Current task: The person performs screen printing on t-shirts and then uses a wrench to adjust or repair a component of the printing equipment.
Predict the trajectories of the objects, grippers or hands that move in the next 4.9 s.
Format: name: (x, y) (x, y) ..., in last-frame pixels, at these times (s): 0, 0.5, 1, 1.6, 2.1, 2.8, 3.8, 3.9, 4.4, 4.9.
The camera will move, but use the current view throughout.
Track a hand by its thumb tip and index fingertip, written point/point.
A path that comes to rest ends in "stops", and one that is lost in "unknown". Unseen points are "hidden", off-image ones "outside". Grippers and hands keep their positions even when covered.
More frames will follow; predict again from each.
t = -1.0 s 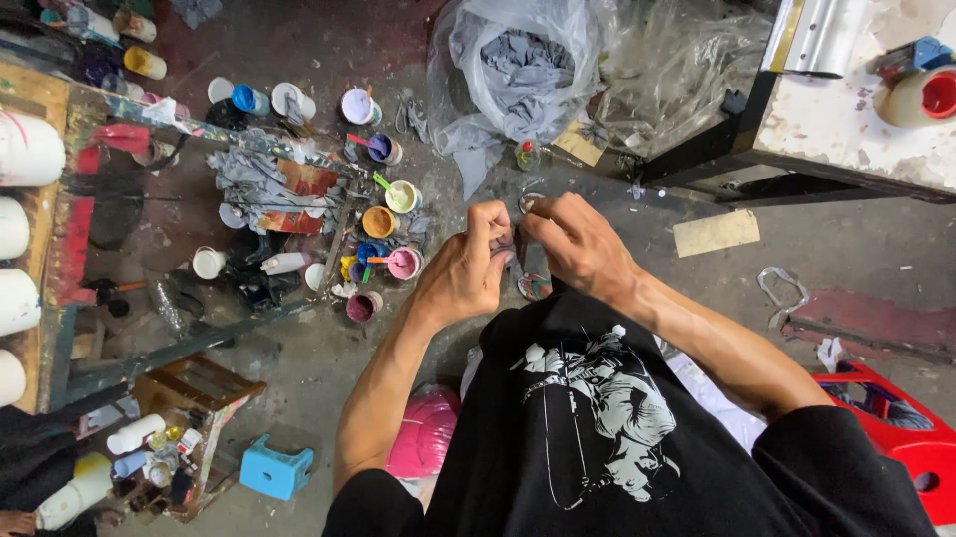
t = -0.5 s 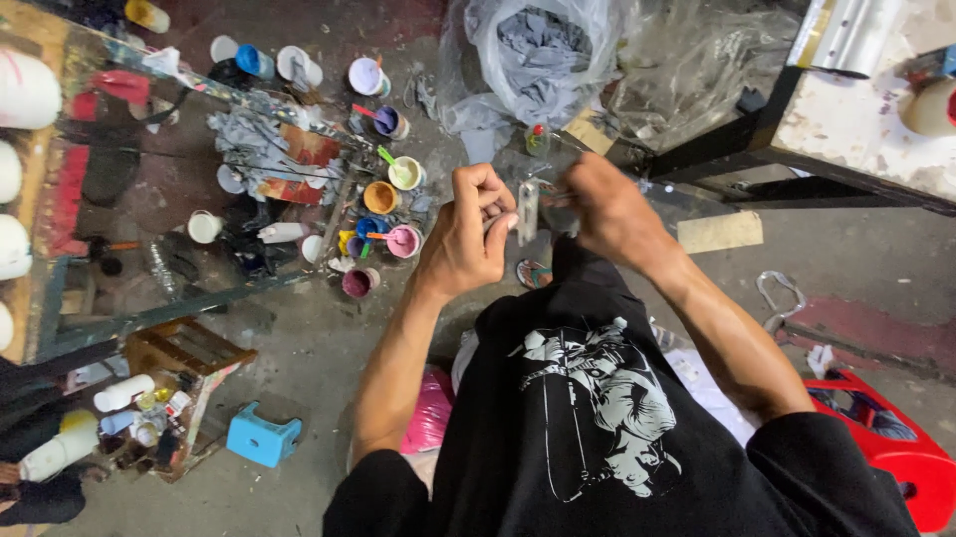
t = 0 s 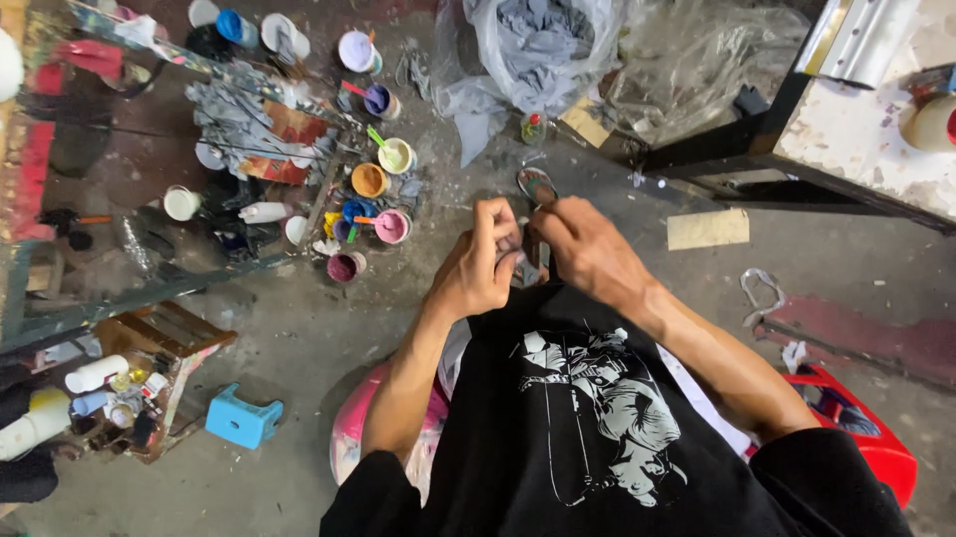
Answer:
small metal clamp block with bolt: (527, 251) (519, 207) outside (508, 0) (521, 20) (522, 44) (440, 79) (439, 82) (437, 61) (462, 199)
left hand: (518, 250)/(510, 225) (518, 216)/(502, 195) (528, 10)/outside (504, 12)/(487, 2) (515, 33)/(502, 24) (519, 66)/(521, 45) (440, 70)/(423, 68) (437, 73)/(421, 70) (439, 71)/(420, 58) (470, 198)/(458, 192)
right hand: (542, 225)/(534, 227) (528, 208)/(533, 204) outside outside (543, 15)/(539, 11) (541, 54)/(527, 52) (468, 87)/(463, 87) (467, 87)/(463, 88) (491, 58)/(489, 58) (549, 145)/(544, 145)

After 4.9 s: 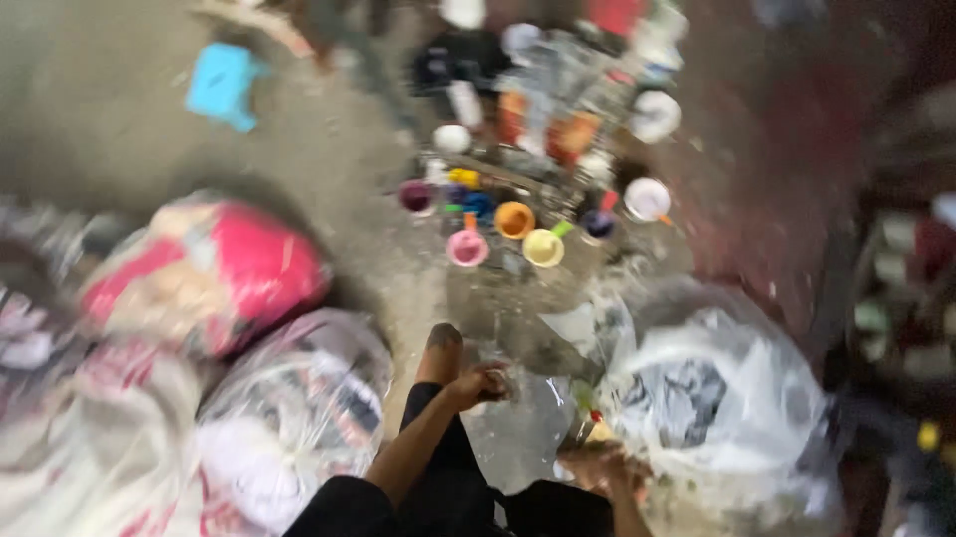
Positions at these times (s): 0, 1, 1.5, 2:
small metal clamp block with bolt: (500, 377) (217, 382) hidden hidden
left hand: (502, 390)/(509, 370) (234, 353)/(238, 373) unknown
right hand: (572, 479)/(572, 465) (256, 137)/(267, 144) (162, 12)/outside (150, 8)/(151, 8)

